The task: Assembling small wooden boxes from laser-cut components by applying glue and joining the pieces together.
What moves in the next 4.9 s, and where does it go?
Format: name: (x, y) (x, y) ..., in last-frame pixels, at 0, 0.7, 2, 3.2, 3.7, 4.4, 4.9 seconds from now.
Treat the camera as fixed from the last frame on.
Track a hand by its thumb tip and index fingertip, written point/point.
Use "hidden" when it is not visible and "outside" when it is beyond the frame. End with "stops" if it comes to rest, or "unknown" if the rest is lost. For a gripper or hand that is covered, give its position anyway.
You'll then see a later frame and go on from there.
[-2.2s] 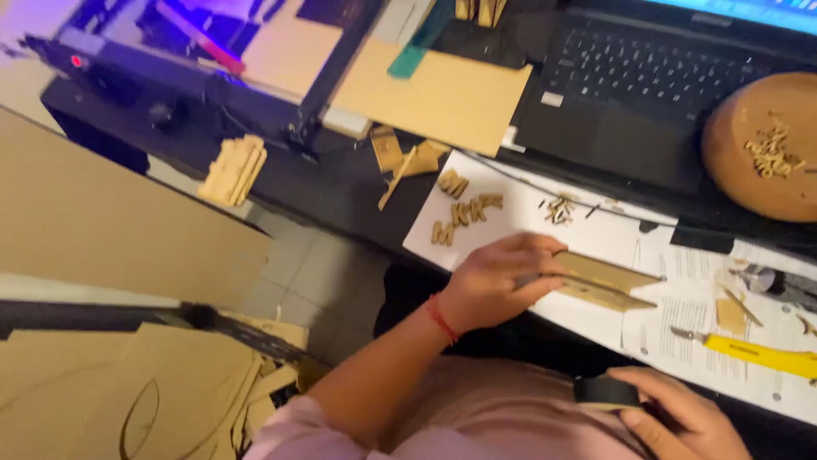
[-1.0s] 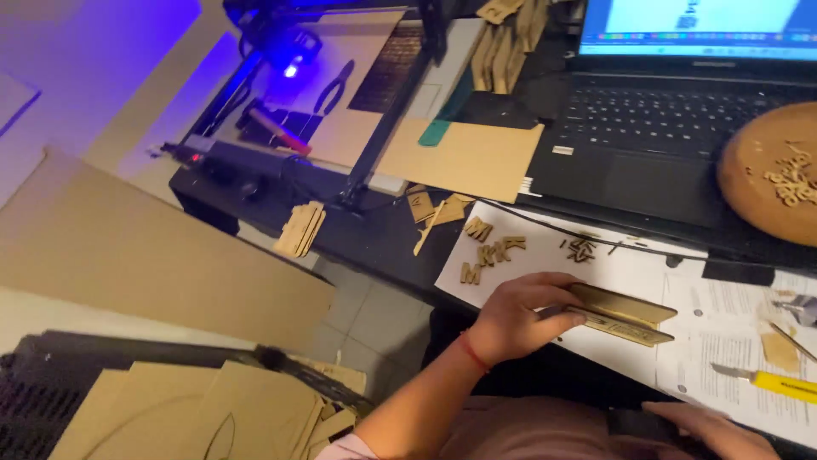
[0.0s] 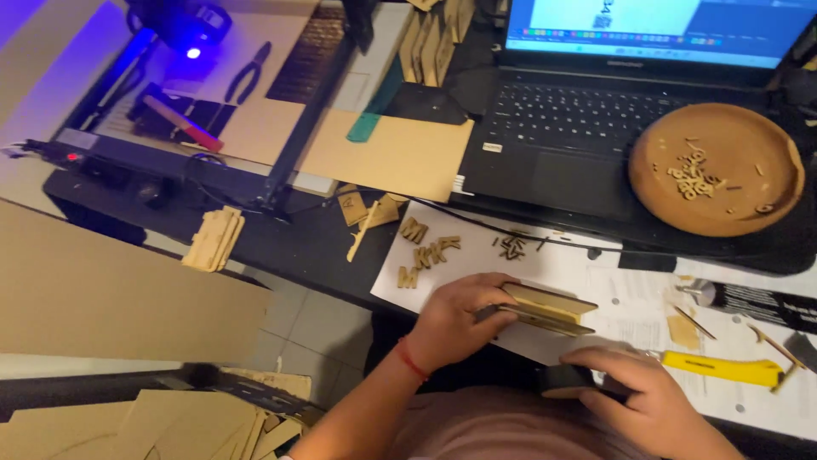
round wooden sanding block with black rim: (568, 381) (573, 377) (568, 385) (579, 396) stops
wooden letter M: (407, 277) (407, 277) (407, 277) (404, 268) (405, 260) (406, 250) (413, 224)
left hand: (515, 315)/(516, 305) (457, 286)/(470, 271) (423, 246)/(413, 221) (416, 275)/(418, 256) (449, 264)/(452, 245) (417, 258)/(409, 241) (427, 234)/(417, 209)
right hand: (580, 388)/(563, 360) (587, 384)/(572, 353) (586, 401)/(568, 368) (597, 411)/(575, 381) stops

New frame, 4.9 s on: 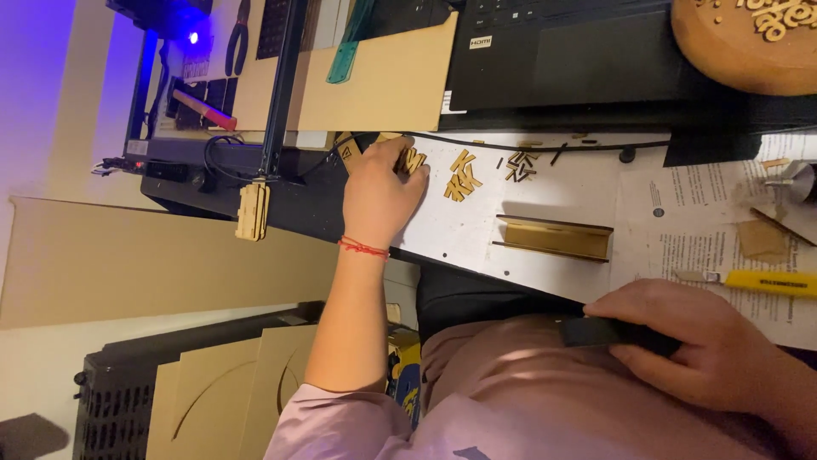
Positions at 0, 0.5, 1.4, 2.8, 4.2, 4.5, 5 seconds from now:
round wooden sanding block with black rim: (591, 331) (590, 332) (593, 332) (595, 330) (435, 232) (427, 231) (427, 231)
left hand: (423, 169)/(411, 143) (414, 171)/(425, 160) (422, 168)/(415, 146) (417, 173)/(414, 145) (423, 226)/(425, 208) (448, 305)/(454, 294) (523, 329)/(531, 320)
right hand: (616, 349)/(588, 313) (615, 348)/(587, 315) (619, 351)/(591, 314) (619, 345)/(593, 311) outside outside outside

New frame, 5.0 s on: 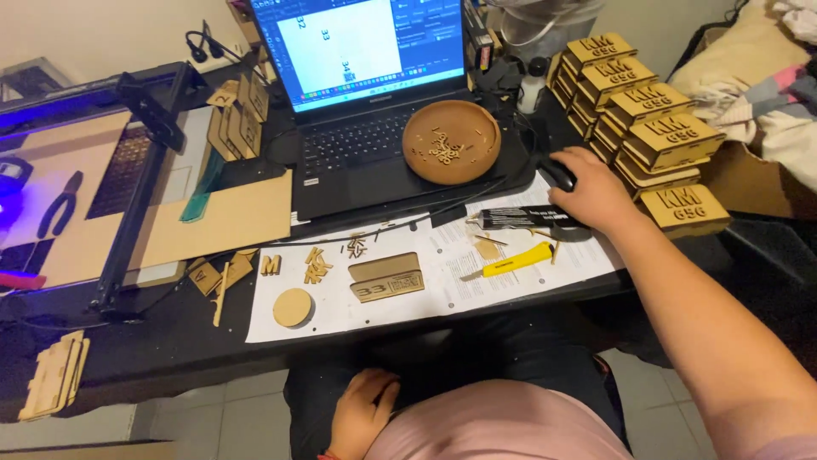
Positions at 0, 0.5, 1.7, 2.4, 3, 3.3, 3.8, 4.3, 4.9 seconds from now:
left hand: (393, 386)/(397, 380) (401, 386)/(402, 378) (368, 362)/(370, 372) (362, 274)/(358, 261) (352, 274)/(365, 255) (357, 278)/(368, 259) (358, 277)/(369, 258) (324, 281)/(334, 268) (324, 290)/(325, 305)
right hand: (552, 193)/(551, 156) (566, 170)/(563, 142) (566, 160)/(569, 137) (417, 257)/(412, 260) (405, 279)/(392, 271) (413, 276)/(392, 272) (418, 275)/(393, 272) (411, 281)/(393, 262) (411, 280)/(397, 258)

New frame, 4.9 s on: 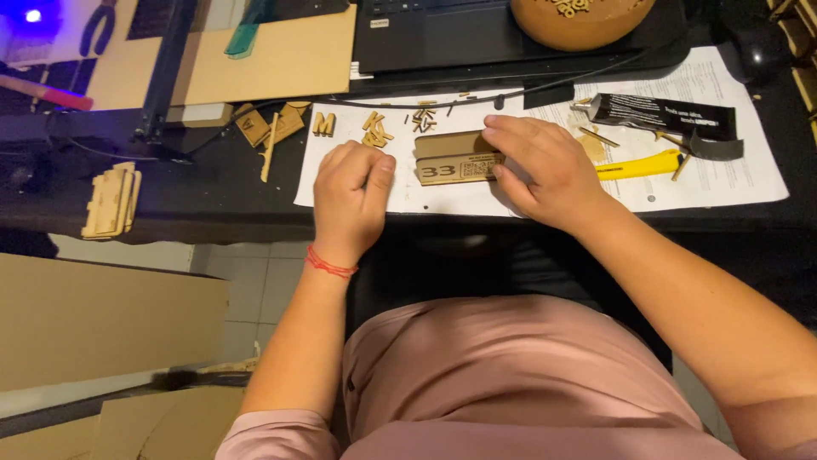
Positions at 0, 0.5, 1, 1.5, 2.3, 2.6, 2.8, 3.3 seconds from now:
black glue tube: (659, 116) (659, 116) (659, 116) (666, 106) (661, 106) (664, 105) (677, 87) (674, 87)
small black glue cap: (499, 102) (499, 102) (499, 102) (499, 102) (502, 100) (525, 88) (577, 86) (581, 89)
left hand: (389, 156)/(387, 175) (423, 164)/(426, 156) (414, 158)/(421, 157) (417, 164)/(421, 156) (492, 109)/(505, 95) (511, 93)/(519, 84) (559, 93)/(572, 74) (570, 96)/(571, 88)
right hand: (493, 165)/(483, 133) (493, 167)/(483, 138) (648, 113)/(649, 74) (676, 122)/(671, 90) (654, 126)/(643, 90) (656, 120)/(641, 89) (659, 108)/(645, 72) (659, 117)/(648, 71)

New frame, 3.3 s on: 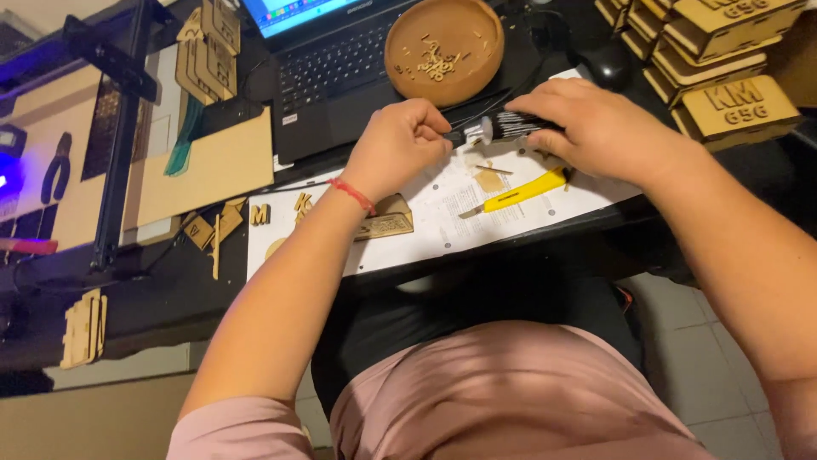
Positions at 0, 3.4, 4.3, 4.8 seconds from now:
wooden box engraved 33: (387, 218) hidden (362, 234) (350, 227)
black glue tube: (513, 125) hidden (545, 129) (545, 129)
yellow craft knife: (520, 193) hidden (501, 206) (384, 201)
left hand: (448, 146)/(447, 138) (91, 340)/(78, 342) (350, 244)/(337, 218) (315, 214)/(313, 200)

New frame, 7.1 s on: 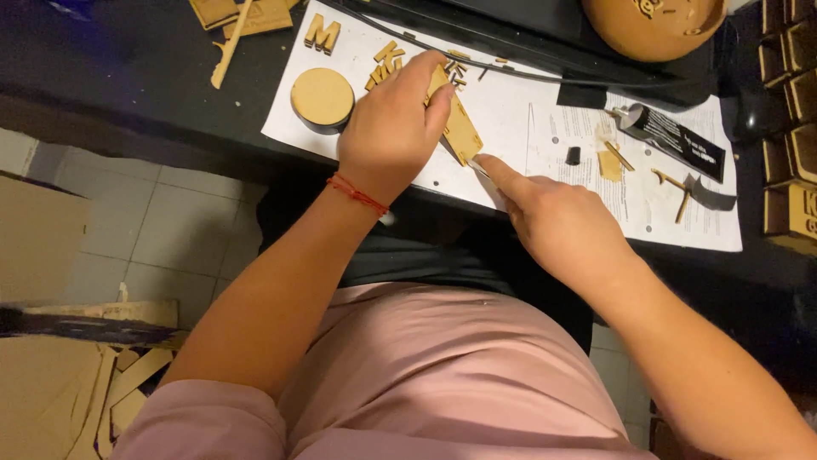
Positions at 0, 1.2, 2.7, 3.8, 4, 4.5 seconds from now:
wooden box engraved 33: (457, 121) (452, 116) (450, 118) (449, 117) (448, 117) (465, 155)
yellow craft knife: (486, 180) (481, 175) (490, 152) (475, 128) (475, 128) (513, 143)
left hand: (446, 91)/(440, 67) (442, 82)/(446, 63) (438, 81)/(442, 59) (437, 79)/(440, 57) (438, 81)/(439, 57) (446, 93)/(433, 102)
right hand: (507, 204)/(485, 157) (512, 206)/(484, 158) (515, 187)/(493, 142) (498, 151)/(478, 113) (496, 150)/(477, 113) (517, 160)/(505, 124)

